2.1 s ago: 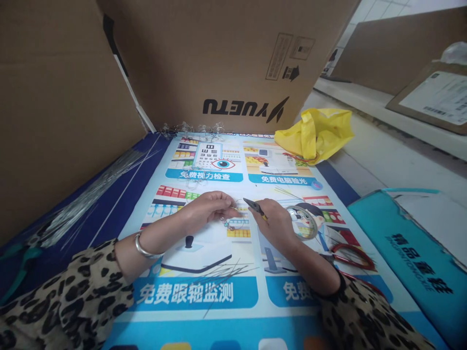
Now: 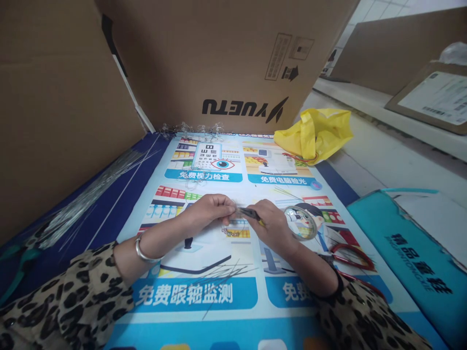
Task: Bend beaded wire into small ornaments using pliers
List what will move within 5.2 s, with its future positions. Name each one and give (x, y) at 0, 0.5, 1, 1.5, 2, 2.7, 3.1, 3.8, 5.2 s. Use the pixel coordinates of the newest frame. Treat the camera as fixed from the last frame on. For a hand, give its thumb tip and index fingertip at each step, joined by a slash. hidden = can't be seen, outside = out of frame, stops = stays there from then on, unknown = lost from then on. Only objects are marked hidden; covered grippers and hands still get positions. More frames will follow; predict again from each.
beaded wire ornament: (233, 218) (232, 226) (232, 214) (229, 208) (231, 216) (228, 217) (227, 217) (228, 216) (230, 211)
left hand: (237, 210)/(234, 213) (239, 220)/(232, 226) (234, 204)/(231, 206) (231, 199)/(230, 201) (235, 209)/(232, 208) (232, 210)/(229, 206) (231, 211)/(228, 207) (234, 209)/(229, 207) (235, 208)/(228, 205)
right hand: (248, 215)/(245, 214) (249, 214)/(248, 213) (249, 215)/(247, 211) (250, 213)/(248, 209) (252, 212)/(249, 208) (257, 209)/(253, 207) (257, 209)/(254, 207) (255, 215)/(254, 217) (259, 212)/(253, 211)

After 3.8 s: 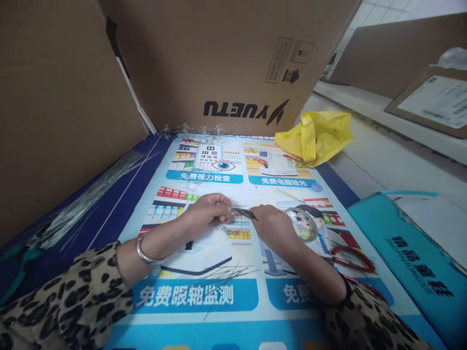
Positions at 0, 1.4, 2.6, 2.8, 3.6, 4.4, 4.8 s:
beaded wire ornament: (229, 217) (231, 213) (233, 211) (233, 212) (226, 208) (228, 212) (233, 213)
left hand: (236, 210)/(230, 208) (237, 210)/(229, 207) (234, 206)/(228, 205) (234, 207)/(227, 206) (227, 195)/(222, 196) (229, 198)/(225, 199) (233, 203)/(230, 203)
right hand: (255, 217)/(255, 218) (260, 214)/(253, 213) (256, 215)/(251, 213) (259, 215)/(252, 212) (249, 218)/(247, 217) (239, 222)/(238, 216) (240, 220)/(241, 220)

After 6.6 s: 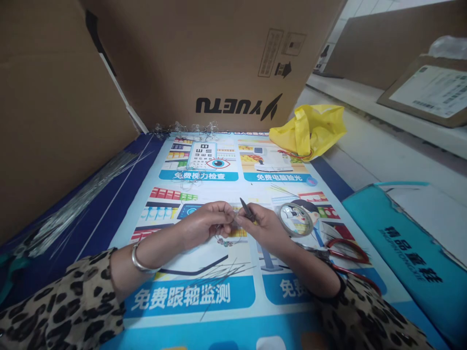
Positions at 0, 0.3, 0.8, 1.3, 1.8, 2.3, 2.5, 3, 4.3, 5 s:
yellow-handled needle-nose pliers: (249, 212) (250, 211) (250, 211) (251, 211) (247, 212) (246, 212) (245, 211) (245, 211) (244, 214) (242, 220)
beaded wire ornament: (231, 225) (230, 224) (227, 229) (228, 231) (227, 218) (227, 217) (227, 217) (226, 216) (224, 218) (221, 226)
left hand: (232, 220)/(234, 220) (233, 221)/(234, 220) (236, 225)/(235, 224) (241, 227)/(238, 234) (231, 209)/(228, 214) (230, 208)/(229, 213) (230, 208)/(229, 212) (229, 210)/(230, 214) (228, 213)/(227, 216) (224, 222)/(224, 225)
right hand: (238, 218)/(241, 221) (240, 215)/(241, 218) (237, 217)/(240, 219) (238, 217)/(241, 219) (245, 214)/(242, 207) (248, 213)/(248, 211) (248, 212)/(250, 212) (248, 213)/(252, 214) (247, 216)/(252, 217) (247, 222)/(251, 222)

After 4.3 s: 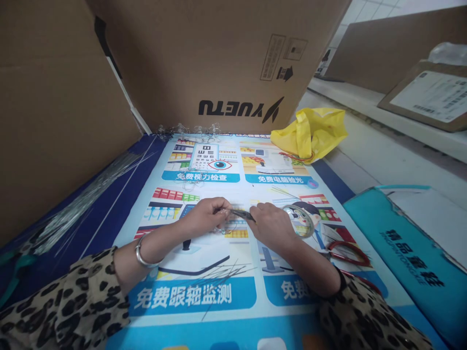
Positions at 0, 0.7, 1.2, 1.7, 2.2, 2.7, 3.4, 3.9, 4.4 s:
yellow-handled needle-nose pliers: (246, 215) (244, 221) (246, 217) (244, 222) (242, 225) (243, 223) (244, 219) (244, 219) (247, 214)
beaded wire ornament: (226, 219) (222, 226) (223, 224) (222, 227) (222, 231) (222, 228) (220, 224) (221, 224) (225, 219)
left hand: (230, 213)/(229, 217) (226, 223)/(226, 226) (228, 222)/(227, 225) (228, 223)/(226, 226) (228, 227)/(224, 231) (228, 227)/(226, 229) (231, 221)/(229, 225) (230, 219)/(230, 221) (230, 208)/(229, 216)
right hand: (248, 218)/(254, 218) (249, 223)/(253, 224) (243, 221)/(250, 222) (246, 226)/(249, 225) (247, 227)/(249, 227) (245, 227)/(249, 227) (245, 224)/(249, 224) (245, 223)/(250, 224) (246, 218)/(252, 221)

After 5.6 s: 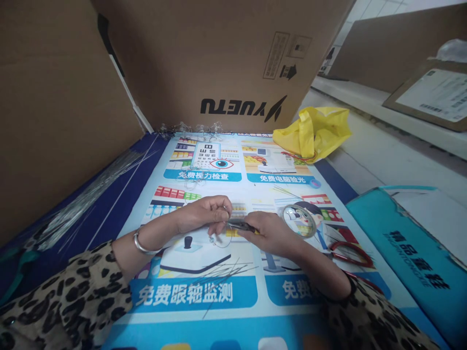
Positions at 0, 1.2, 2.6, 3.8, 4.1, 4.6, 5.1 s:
yellow-handled needle-nose pliers: (244, 226) (246, 221) (239, 258) (256, 211) (256, 211) (245, 199) (250, 200)
beaded wire ornament: (223, 226) (223, 219) (222, 211) (238, 212) (238, 213) (232, 208) (233, 209)
short thin silver wire: hidden hidden (235, 267) (243, 222) (242, 222) (235, 208) (235, 209)
left hand: (231, 215)/(228, 218) (230, 207)/(224, 211) (228, 199)/(226, 201) (229, 215)/(240, 214) (230, 218)/(238, 219) (224, 207)/(225, 208) (222, 207)/(229, 211)
right hand: (240, 231)/(249, 233) (242, 225)/(250, 229) (245, 265)/(239, 263) (245, 228)/(241, 223) (245, 226)/(244, 224) (238, 211)/(237, 210) (238, 212)/(238, 211)

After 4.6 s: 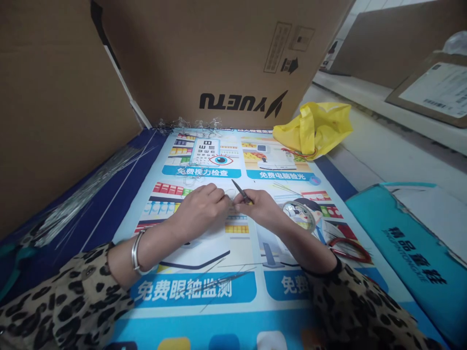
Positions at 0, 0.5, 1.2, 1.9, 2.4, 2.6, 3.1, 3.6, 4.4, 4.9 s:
left hand: (224, 203)/(224, 204) (222, 203)/(228, 207) (234, 210)/(233, 209) (234, 209)/(233, 209) (234, 210)/(233, 209) (235, 210)/(233, 210) (234, 210)/(234, 211) (235, 210)/(233, 211) (234, 207)/(231, 208) (234, 200)/(230, 201)

